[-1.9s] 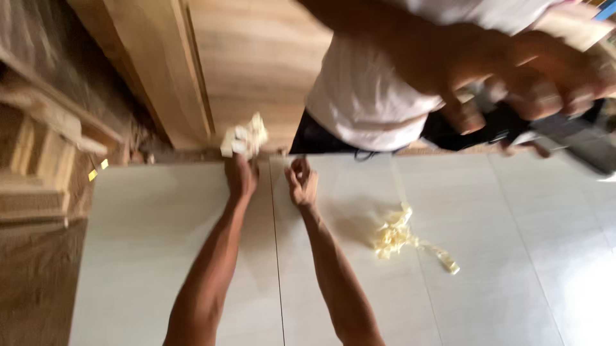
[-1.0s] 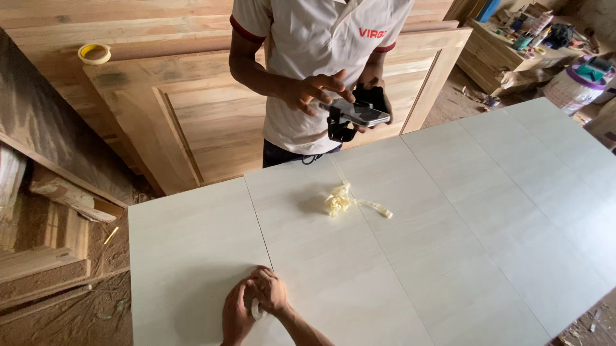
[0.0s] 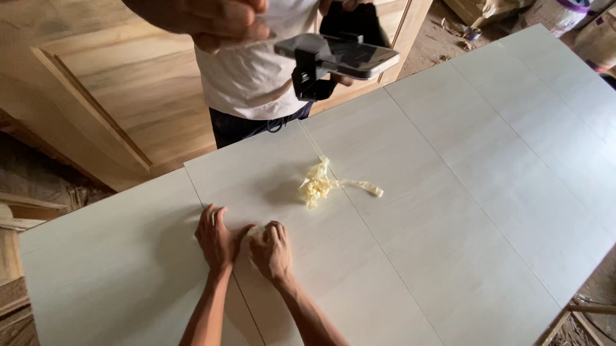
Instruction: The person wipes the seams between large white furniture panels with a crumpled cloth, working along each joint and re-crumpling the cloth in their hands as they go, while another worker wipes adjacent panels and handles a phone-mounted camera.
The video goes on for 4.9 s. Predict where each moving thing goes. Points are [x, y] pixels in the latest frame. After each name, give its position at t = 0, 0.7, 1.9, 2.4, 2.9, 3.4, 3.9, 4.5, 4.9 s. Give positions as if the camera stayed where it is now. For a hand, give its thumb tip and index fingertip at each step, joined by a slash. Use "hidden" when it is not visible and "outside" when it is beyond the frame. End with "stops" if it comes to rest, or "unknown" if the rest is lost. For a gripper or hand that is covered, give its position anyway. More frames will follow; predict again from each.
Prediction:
crumpled pale yellow masking tape bunch with tail: [317, 184] [317, 184] [314, 171] [305, 173] [314, 134] [318, 130] [313, 129] [313, 132] [319, 134]
left hand: [252, 223]/[222, 206] [233, 200]/[221, 194] [234, 196]/[219, 192] [232, 199]/[218, 196] [230, 199]/[215, 198] [317, 176]/[294, 152] [304, 171]/[286, 146] [304, 159]/[280, 139] [302, 159]/[281, 137]
right hand: [251, 237]/[266, 231] [239, 192]/[241, 194] [322, 183]/[326, 186] [310, 181]/[309, 154] [319, 131]/[328, 142] [318, 128]/[318, 140] [309, 129]/[311, 139] [308, 125]/[311, 134] [317, 130]/[319, 141]

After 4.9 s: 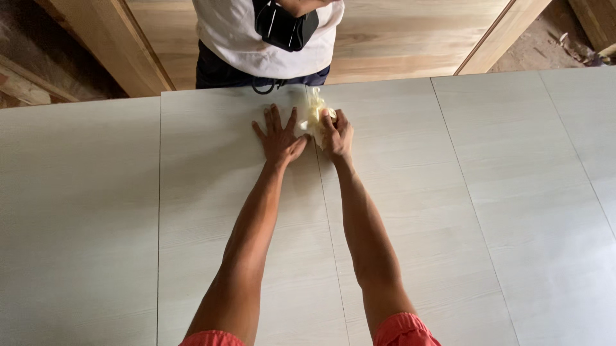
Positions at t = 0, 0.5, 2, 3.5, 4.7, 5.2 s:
crumpled pale yellow masking tape bunch with tail: [314, 111] [319, 107] [319, 93] hidden hidden hidden
left hand: [309, 139]/[294, 108] [311, 140]/[311, 133] [311, 129]/[308, 111] [285, 128]/[280, 118] [303, 111]/[303, 102] [298, 108]/[298, 100]
right hand: [325, 109]/[326, 123] [331, 105]/[329, 124] [310, 113]/[324, 105] [315, 121]/[318, 110] [313, 111]/[314, 102] [314, 112]/[314, 102]

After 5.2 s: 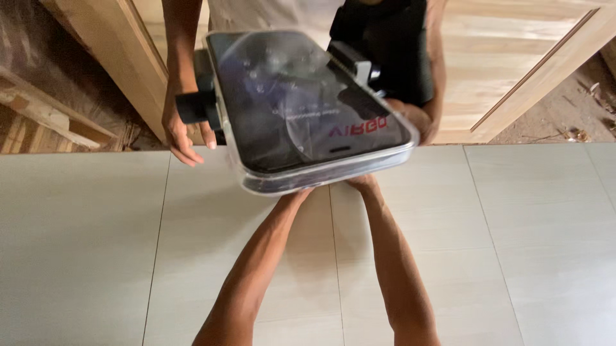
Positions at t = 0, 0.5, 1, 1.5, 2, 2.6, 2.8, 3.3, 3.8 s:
crumpled pale yellow masking tape bunch with tail: hidden [328, 142] [322, 129] [331, 116] [339, 124] [335, 130] [334, 137] [283, 146] [284, 157]
left hand: [316, 159]/[316, 151] [321, 152]/[322, 147] [327, 147]/[326, 141] [328, 150]/[328, 130] [327, 152]/[329, 146] [326, 141]/[326, 132] [324, 131]/[323, 127] [282, 176]/[286, 171] [285, 171]/[254, 148]
right hand: [333, 164]/[333, 153] [325, 158]/[329, 147] [333, 147]/[333, 139] [337, 145]/[333, 139] [343, 148]/[339, 145] [328, 149]/[336, 138] [326, 145]/[337, 130] [338, 133]/[341, 113] [318, 166]/[333, 141]

